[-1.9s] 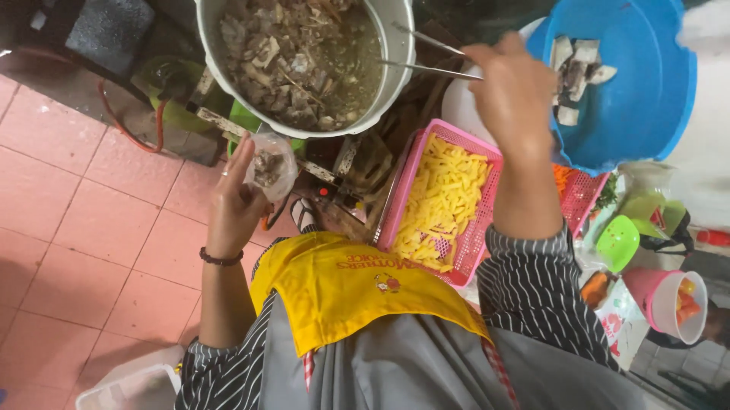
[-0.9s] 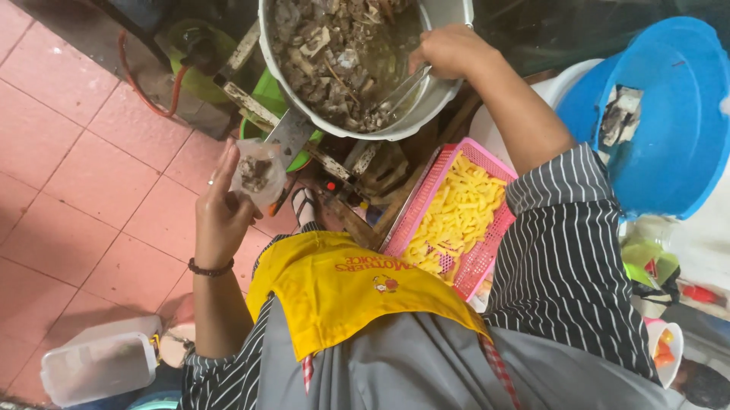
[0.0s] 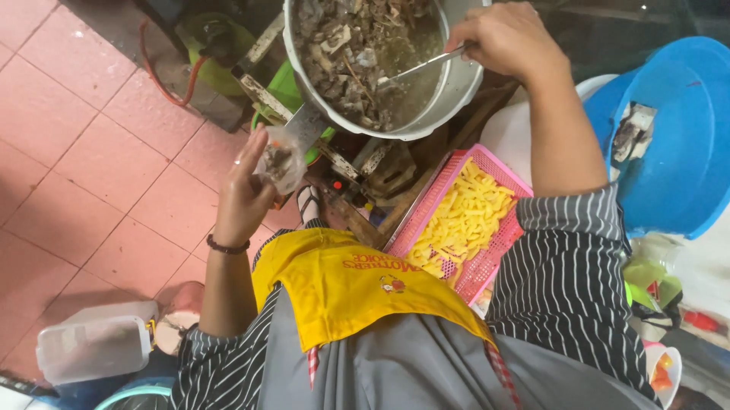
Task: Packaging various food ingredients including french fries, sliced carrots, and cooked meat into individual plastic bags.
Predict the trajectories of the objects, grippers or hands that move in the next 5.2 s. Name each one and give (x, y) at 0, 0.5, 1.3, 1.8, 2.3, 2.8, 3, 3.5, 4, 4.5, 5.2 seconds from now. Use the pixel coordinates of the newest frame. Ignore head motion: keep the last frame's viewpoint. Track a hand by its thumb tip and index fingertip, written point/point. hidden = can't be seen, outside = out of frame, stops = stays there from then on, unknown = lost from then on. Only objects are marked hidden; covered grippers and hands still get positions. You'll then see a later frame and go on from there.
metal tongs: (424, 66) (345, 139) hidden hidden hidden (378, 67) (378, 67) (378, 67) hidden hidden hidden
clear plastic bag of meat and vegetables: (279, 159) (296, 156) (269, 140) (277, 17) (403, 32) (533, 225) (556, 294) (546, 281) (522, 279) (468, 291) (455, 226)
left hand: (265, 188)/(261, 129) (274, 185)/(280, 127) (249, 163)/(244, 105) (218, 22)/outside outside (521, 239)/(617, 213) (523, 302)/(616, 302) (522, 272)/(578, 250) (519, 252)/(548, 243) (461, 284)/(461, 286) (465, 236)/(478, 236)
right hand: (466, 54)/(452, 48) (416, 131)/(380, 121) (341, 104)/(355, 66) (321, 88)/(321, 32) (452, 115)/(444, 44) (530, 221)/(524, 161) (540, 260)/(539, 212) (552, 313)/(517, 250) (501, 309)/(486, 275) (443, 308)/(468, 297) (549, 339)/(550, 338)

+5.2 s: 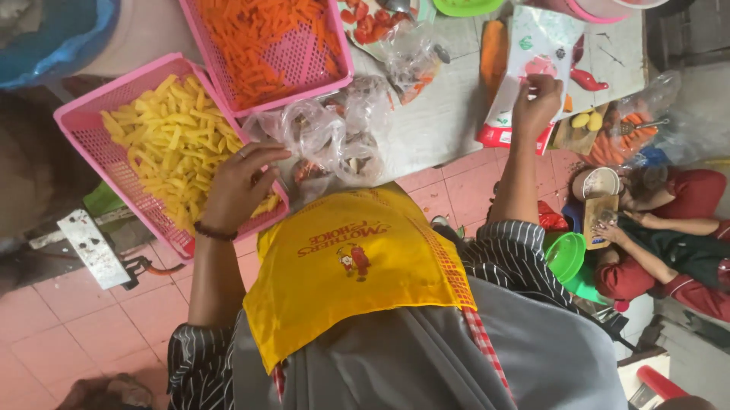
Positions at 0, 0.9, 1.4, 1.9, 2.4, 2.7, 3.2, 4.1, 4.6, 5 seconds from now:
small filled plastic bag: (365, 100) (427, 76) (436, 45) stops
small filled plastic bag: (314, 123) (314, 123) (352, 84) (367, 59) stops
white and red TOMAT packet: (530, 74) (530, 74) (530, 74) (530, 74) (515, 69) (522, 69) (537, 154) stops
clear plastic bag: hidden hidden hidden hidden hidden (525, 13) (575, 15) (310, 85) (210, 172) (203, 216)
left hand: (278, 173)/(289, 156) (278, 173)/(287, 156) (268, 177)/(277, 155) (265, 172)/(273, 149) (254, 172)/(260, 150) (261, 169)/(268, 146) (273, 177)/(282, 154) (257, 159)/(259, 152) (194, 223)/(178, 231) (175, 246)/(185, 240)
right hand: (519, 88)/(518, 87) (428, 90)/(450, 71) (367, 84)/(366, 57) (499, 27)/(494, 17) (491, 22)/(496, 22) (515, 25)/(527, 34) (591, 2)/(592, 18) (398, 73)/(425, 17) (256, 147)/(253, 142) (237, 177)/(223, 182)

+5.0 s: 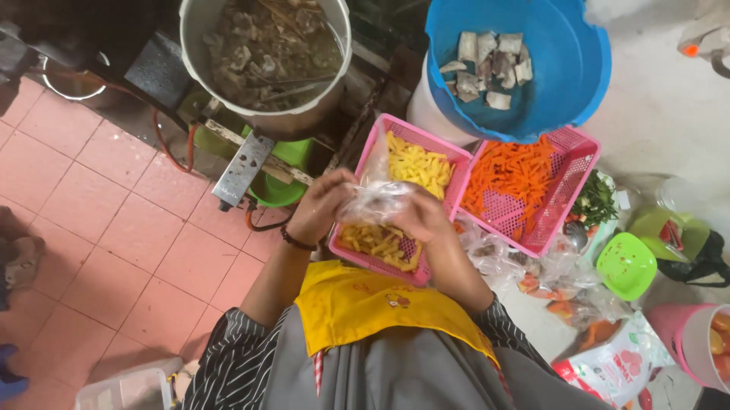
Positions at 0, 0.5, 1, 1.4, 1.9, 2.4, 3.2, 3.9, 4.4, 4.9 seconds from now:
clear plastic bag: (372, 194) (342, 174) (340, 181) (346, 208) (335, 203) (359, 179) (415, 146) (421, 157) (414, 186) (376, 196)
metal serving spoon: (576, 236) (576, 236) (576, 236) (576, 236) (576, 236) (576, 236) (597, 182) (585, 180) (481, 169) (451, 174)
left hand: (350, 193)/(356, 196) (334, 193)/(319, 169) (325, 187)/(320, 176) (324, 203)/(330, 207) (311, 190)/(313, 181) (337, 173)/(353, 166) (394, 148)/(405, 133) (398, 154)/(418, 141) (397, 186)/(408, 171) (355, 195)/(368, 180)
right hand: (408, 192)/(392, 187) (352, 191)/(354, 163) (353, 194)/(353, 168) (448, 186)/(456, 165) (616, 220)/(622, 214) (582, 226)/(594, 216) (581, 223)/(578, 219) (565, 232)/(565, 229) (501, 232)/(500, 222) (453, 193)/(449, 187)

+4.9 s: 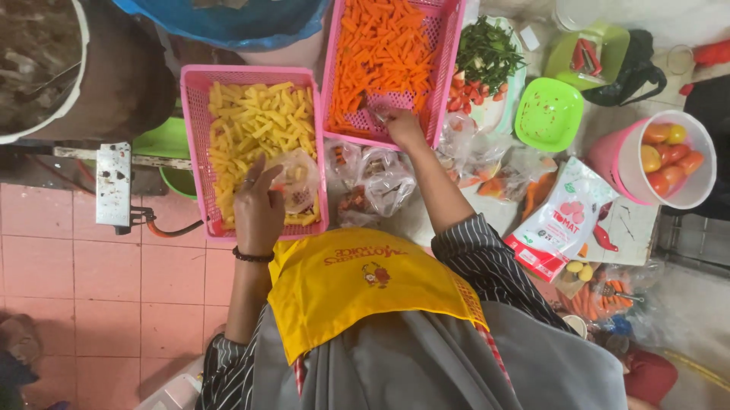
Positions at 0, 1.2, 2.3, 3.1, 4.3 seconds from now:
clear plastic bag: (292, 180) (320, 136) (220, 128) (209, 118) (271, 158)
metal serving spoon: (374, 110) (399, 87) (313, 163) (285, 178) (312, 166)
left hand: (268, 189)/(274, 166) (307, 148)/(307, 122) (193, 148)/(197, 111) (192, 144)/(173, 110) (251, 174)/(259, 134)
right hand: (391, 122)/(385, 116) (433, 125)/(428, 127) (347, 176)/(343, 167) (313, 186)/(310, 181) (358, 204)/(356, 199)

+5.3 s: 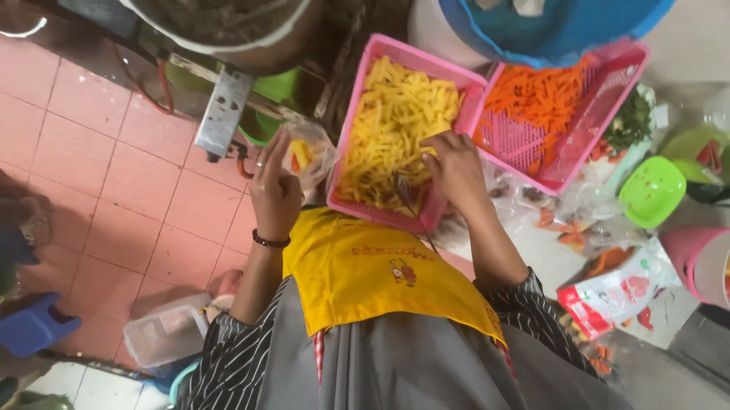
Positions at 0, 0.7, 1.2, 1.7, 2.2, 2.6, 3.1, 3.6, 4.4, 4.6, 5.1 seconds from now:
metal tongs: hidden (294, 31) outside outside outside outside outside (269, 51) (255, 18) (313, 17) (280, 20)
clear plastic bag: (303, 155) (202, 177) (195, 184) (168, 159) (179, 153) (192, 168) (185, 164) (175, 133) (181, 144) (177, 157) (181, 160)
pale piece of cooked meat: hidden hidden hidden hidden outside outside outside (203, 40) (185, 141) (181, 155) (186, 159)
left hand: (280, 176)/(286, 134) (193, 205)/(176, 163) (180, 199)/(177, 176) (160, 187)/(154, 160) (167, 177)/(142, 134) (184, 190)/(189, 165) (180, 190)/(170, 159) (171, 163)/(154, 123) (180, 175)/(151, 131) (176, 185)/(147, 142) (182, 190)/(155, 150)
right hand: (426, 160)/(423, 146) (343, 15)/(334, 8) (313, 8)/outside outside (313, 3)/outside (316, 14)/outside (335, 18)/outside (330, 68)/(323, 54) (329, 60)/(316, 22) (372, 23)/(360, 2) (332, 4)/(333, 8)

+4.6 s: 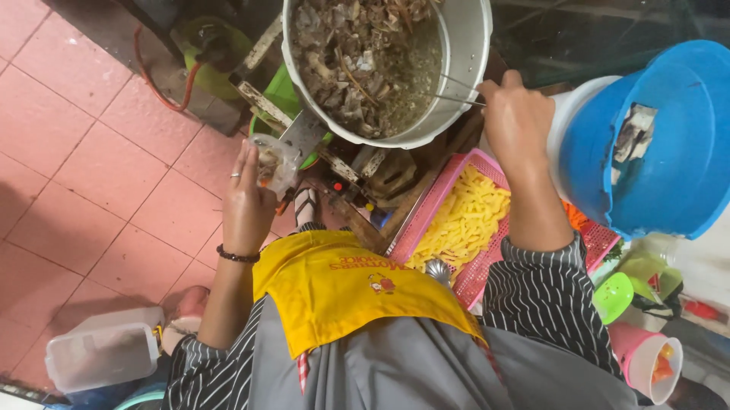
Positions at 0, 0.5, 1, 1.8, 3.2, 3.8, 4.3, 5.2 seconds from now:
metal tongs: (456, 91) (412, 81) (465, 34) (426, 95) (359, 84) (359, 44) (389, 40) (382, 70)
clear plastic bag: (274, 164) (273, 168) (277, 167) (276, 170) (277, 168) (258, 153) (288, 140) (269, 175)
left hand: (262, 189)/(254, 145) (264, 195)/(254, 153) (266, 195)/(258, 154) (264, 196)/(258, 155) (268, 198)/(260, 155) (239, 189)/(236, 139) (260, 172)/(268, 116) (248, 194)/(254, 168)
right hand: (487, 104)/(482, 87) (450, 79)/(448, 82) (507, 43)/(502, 37) (451, 80)/(430, 77) (403, 85)/(377, 71) (388, 66)/(386, 45) (410, 74)/(410, 56) (412, 99)/(409, 81)

